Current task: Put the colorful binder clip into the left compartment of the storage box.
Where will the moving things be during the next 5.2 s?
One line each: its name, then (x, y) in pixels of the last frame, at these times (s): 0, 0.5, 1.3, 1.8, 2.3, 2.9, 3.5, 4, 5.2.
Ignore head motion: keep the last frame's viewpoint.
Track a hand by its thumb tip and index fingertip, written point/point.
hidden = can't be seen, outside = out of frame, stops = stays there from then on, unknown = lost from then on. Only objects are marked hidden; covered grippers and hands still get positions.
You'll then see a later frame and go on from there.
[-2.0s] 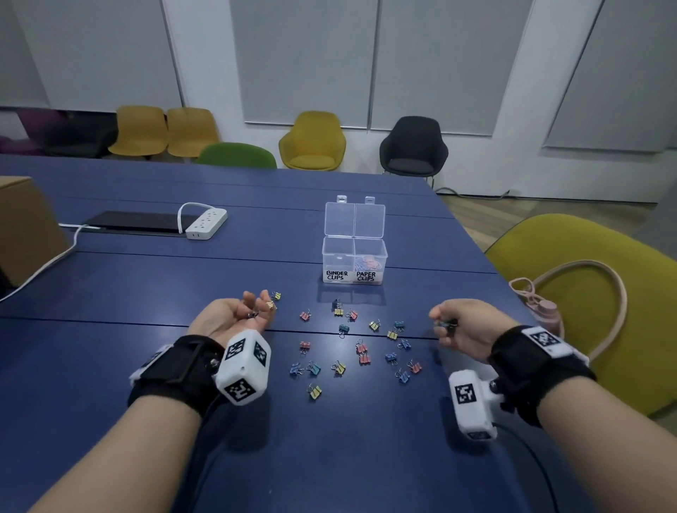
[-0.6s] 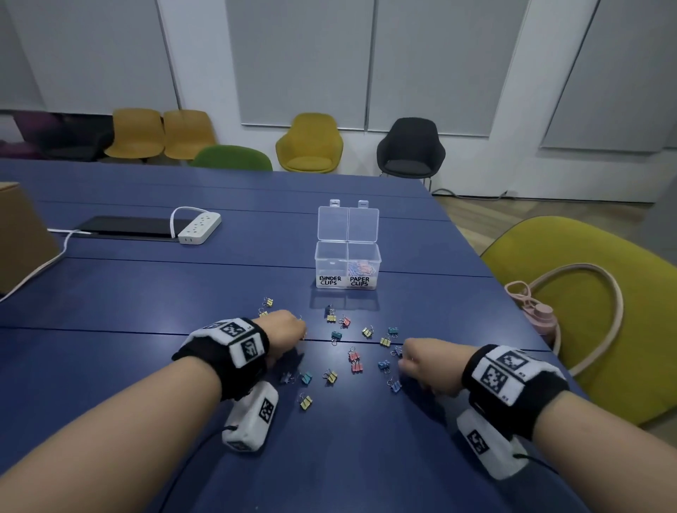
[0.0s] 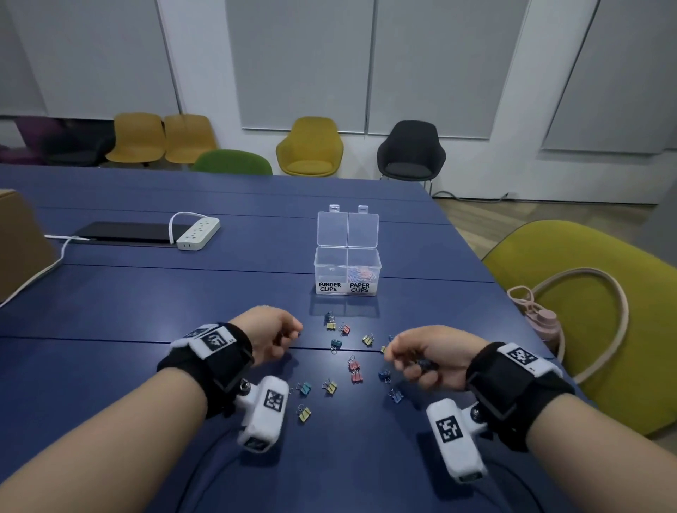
pink binder clip: (296, 330) (296, 330) (296, 330) hidden hidden hidden (263, 297) (279, 300) hidden
teal, yellow and blue binder clips: (392, 350) (392, 350) (392, 350) hidden hidden hidden (406, 337) hidden hidden
left hand: (292, 329)/(297, 329) (328, 235)/(336, 239) (284, 316)/(278, 290) (311, 328)/(305, 314) (307, 326)/(303, 318) (300, 326)/(304, 326) (269, 290)/(258, 293) (295, 301)/(291, 296) (301, 430)/(310, 366)
right hand: (392, 353)/(392, 358) (386, 283)/(375, 274) (380, 288)/(376, 279) (375, 351)/(381, 334) (393, 351)/(386, 344) (402, 350)/(395, 346) (401, 332)/(399, 332) (410, 318)/(407, 319) (405, 415)/(387, 364)

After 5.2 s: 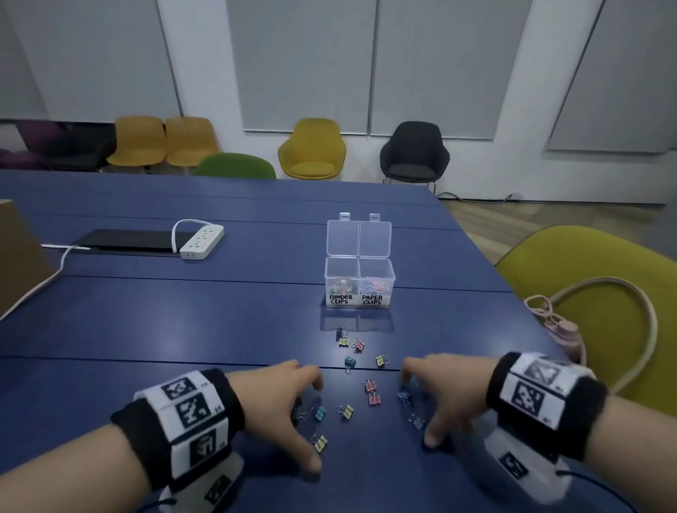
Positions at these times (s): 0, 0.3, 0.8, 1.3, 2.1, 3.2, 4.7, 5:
blue, teal and yellow binder clips: (322, 420) (343, 411) (328, 429) (323, 396) hidden (325, 369) hidden hidden
pink and blue binder clips: (391, 402) (373, 390) hidden hidden hidden (419, 355) hidden hidden
left hand: (320, 467)/(325, 390) (338, 449)/(359, 396) (324, 444)/(367, 420) (327, 410)/(338, 401) (313, 382)/(315, 387) (329, 364)/(340, 356) (358, 374)/(351, 331) (340, 349)/(341, 336)
right hand: (430, 446)/(407, 387) (379, 422)/(360, 373) (387, 406)/(386, 400) (413, 400)/(405, 391) (415, 383)/(415, 385) (409, 354)/(408, 350) (381, 377)/(368, 331) (362, 364)/(354, 339)

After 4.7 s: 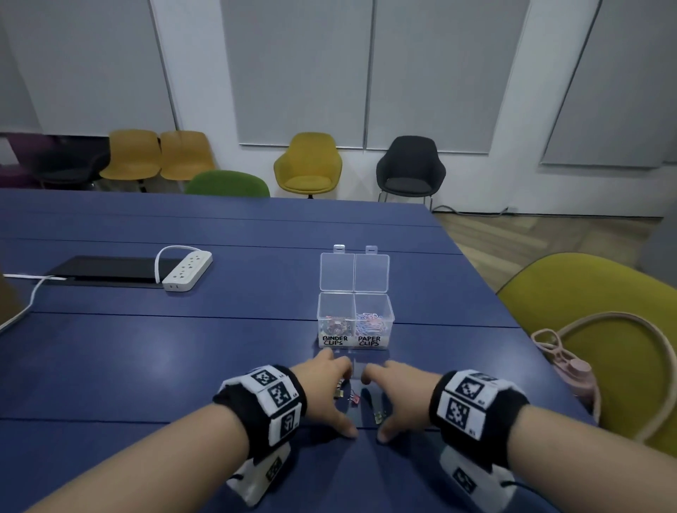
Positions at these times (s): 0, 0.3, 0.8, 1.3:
left hand: (354, 436)/(346, 379) (334, 404)/(334, 386) (313, 409)/(314, 401) (313, 404)/(309, 411)
right hand: (379, 440)/(365, 380) (359, 422)/(349, 390) (385, 435)/(379, 417) (393, 436)/(394, 431)

